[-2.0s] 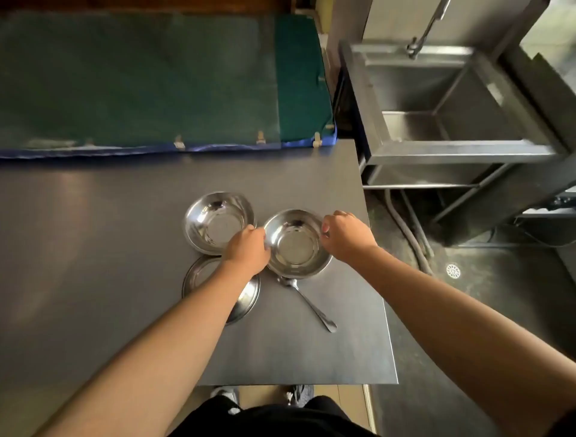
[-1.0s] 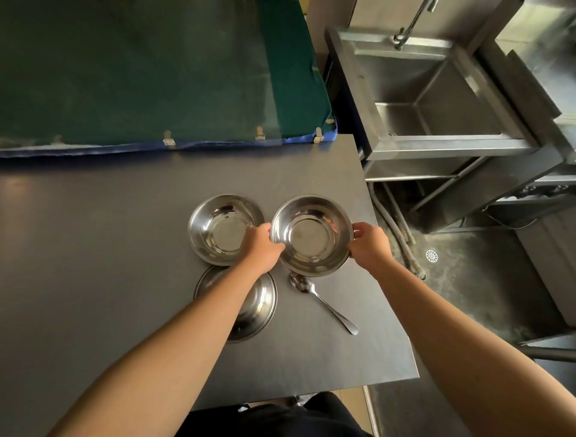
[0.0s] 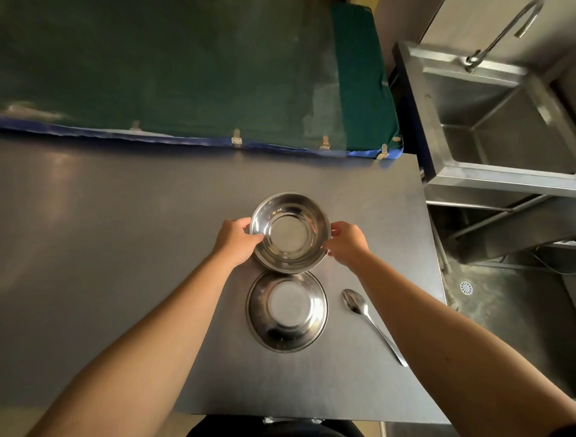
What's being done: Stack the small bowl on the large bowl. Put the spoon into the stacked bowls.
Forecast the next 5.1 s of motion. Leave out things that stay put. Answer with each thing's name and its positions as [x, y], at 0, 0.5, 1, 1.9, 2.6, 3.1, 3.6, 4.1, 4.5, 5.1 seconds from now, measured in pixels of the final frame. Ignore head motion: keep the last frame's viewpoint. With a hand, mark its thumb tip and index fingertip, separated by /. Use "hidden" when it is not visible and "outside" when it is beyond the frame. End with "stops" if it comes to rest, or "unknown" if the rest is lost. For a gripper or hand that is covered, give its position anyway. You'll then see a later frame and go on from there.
stainless steel bowl: [290, 232] [286, 235] [296, 273] [296, 273] [296, 273] [296, 273] hidden hidden hidden hidden
stainless steel bowl: [287, 309] [287, 309] [287, 309] [271, 321] [213, 283] [263, 234] [294, 236] [289, 237] [287, 237] [294, 258]
left hand: [261, 237]/[261, 232] [261, 241]/[262, 235] [258, 272]/[236, 268] [250, 304]/[244, 315] [169, 285]/[171, 284] [222, 225]/[218, 218] [260, 226]/[257, 217] [258, 231]/[252, 218] [256, 243]/[249, 223] [263, 272]/[254, 246]
right hand: [329, 245]/[323, 238] [321, 243]/[320, 242] [309, 280]/[328, 268] [295, 319]/[305, 322] [253, 270]/[253, 275] [307, 242]/[307, 225] [332, 248]/[330, 235] [323, 243]/[327, 230] [327, 249]/[333, 233] [365, 305]/[371, 293]

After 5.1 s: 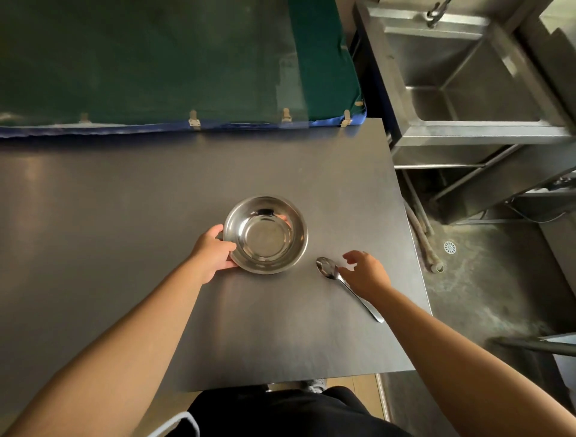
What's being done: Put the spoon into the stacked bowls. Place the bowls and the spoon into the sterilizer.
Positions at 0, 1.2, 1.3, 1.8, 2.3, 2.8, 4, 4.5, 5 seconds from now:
stainless steel bowl: [265, 234] [285, 268] [285, 269] [285, 268] [285, 267] [287, 266] [467, 280] outside outside
metal spoon: [348, 287] [363, 294] [365, 287] [301, 274] [292, 274] [301, 274] [480, 305] outside outside
left hand: [233, 250]/[223, 227] [253, 286]/[242, 260] [253, 285]/[242, 260] [255, 283]/[244, 259] [254, 280]/[249, 258] [253, 273]/[251, 251] [420, 261]/[433, 242] outside outside
right hand: [338, 270]/[344, 258] [366, 295]/[362, 295] [368, 290]/[365, 289] [317, 279]/[315, 278] [312, 276]/[305, 275] [326, 260]/[327, 239] [516, 316]/[516, 302] outside outside

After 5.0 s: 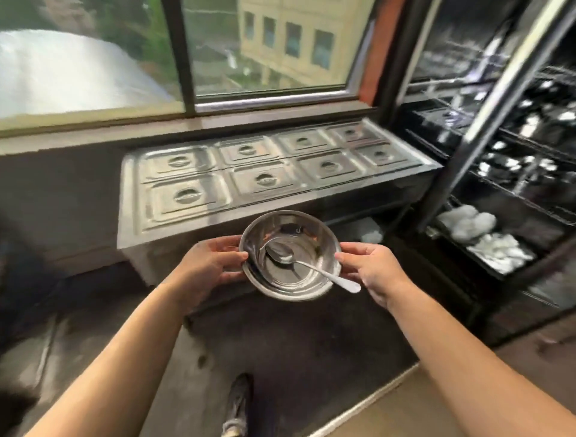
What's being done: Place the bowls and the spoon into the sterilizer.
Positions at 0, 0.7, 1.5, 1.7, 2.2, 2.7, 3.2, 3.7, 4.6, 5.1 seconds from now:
stainless steel bowl: [290, 255] [370, 178] [505, 156] [530, 155] outside outside outside outside stops
metal spoon: [311, 267] [380, 195] [507, 172] [532, 170] outside outside outside outside outside outside
left hand: [247, 261]/[255, 243] [339, 164]/[348, 159] [475, 143]/[481, 142] [499, 142]/[505, 142] [554, 135]/[561, 134] outside outside outside outside [548, 157]/[557, 144]
right hand: [335, 257]/[331, 252] [406, 193]/[416, 195] [542, 169]/[550, 170] [569, 167]/[575, 168] outside outside outside outside outside outside

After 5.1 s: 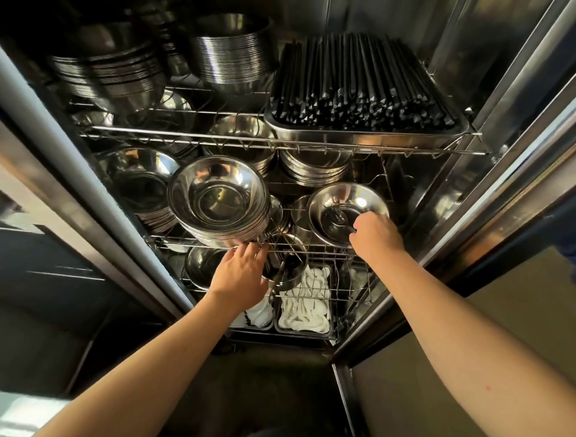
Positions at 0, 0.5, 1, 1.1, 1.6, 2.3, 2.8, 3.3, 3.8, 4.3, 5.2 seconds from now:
stainless steel bowl: [347, 214] [347, 214] [347, 214] [347, 214] [347, 214] [347, 214] [347, 214] [347, 214] [345, 215] [342, 216] [313, 218]
metal spoon: [347, 225] [339, 230] [311, 301] [314, 298] [292, 282] [287, 281] hidden hidden hidden hidden hidden
left hand: [273, 276]/[266, 237] [267, 283]/[264, 242] [259, 277]/[263, 242] [260, 278]/[264, 242] [262, 280]/[263, 240] [262, 281]/[263, 240] [269, 278]/[264, 242] [314, 255]/[307, 222] [341, 258]/[329, 200] [339, 254]/[324, 203] [310, 254]/[290, 213]
right hand: [361, 232]/[361, 231] [354, 238]/[354, 254] [316, 304]/[312, 303] [316, 301]/[312, 302] [298, 286]/[300, 286] [291, 279]/[294, 283] [296, 275]/[303, 278] [332, 250]/[339, 239] [342, 254]/[381, 201] [344, 257]/[374, 207] [321, 230]/[350, 204]

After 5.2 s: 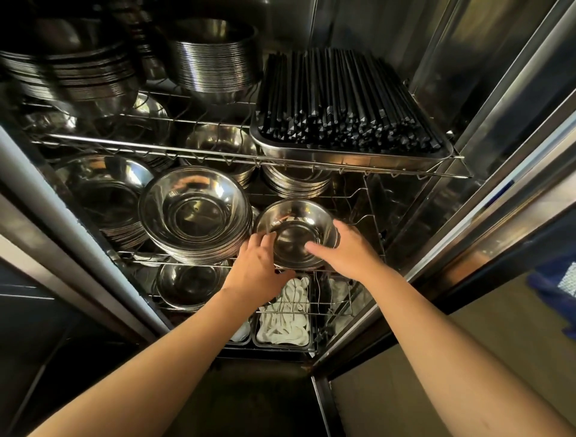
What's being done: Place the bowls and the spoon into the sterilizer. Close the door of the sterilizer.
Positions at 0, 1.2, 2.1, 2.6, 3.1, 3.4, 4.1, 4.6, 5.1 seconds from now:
steel-framed glass sterilizer door: [508, 324] [508, 324] [508, 324] hidden hidden hidden hidden hidden [115, 290]
left hand: [294, 271]/[273, 229] [287, 271]/[263, 234] outside unknown
right hand: [305, 246]/[333, 219] [332, 240]/[331, 240] outside unknown

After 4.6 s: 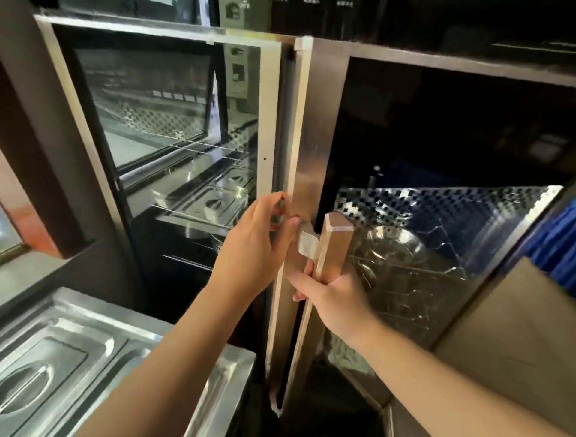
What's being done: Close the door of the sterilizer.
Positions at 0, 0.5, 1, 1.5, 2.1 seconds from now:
steel-framed glass sterilizer door: [419, 225] [399, 206] [393, 202] [382, 196] [382, 201]
left hand: [295, 218]/[285, 197] [273, 200]/[260, 176] [271, 194]/[254, 168] [274, 201]/[252, 170] [278, 201]/[253, 169]
right hand: [290, 274]/[304, 293] [270, 216]/[277, 222] [271, 198]/[281, 188] [275, 195]/[284, 173] [277, 195]/[288, 175]

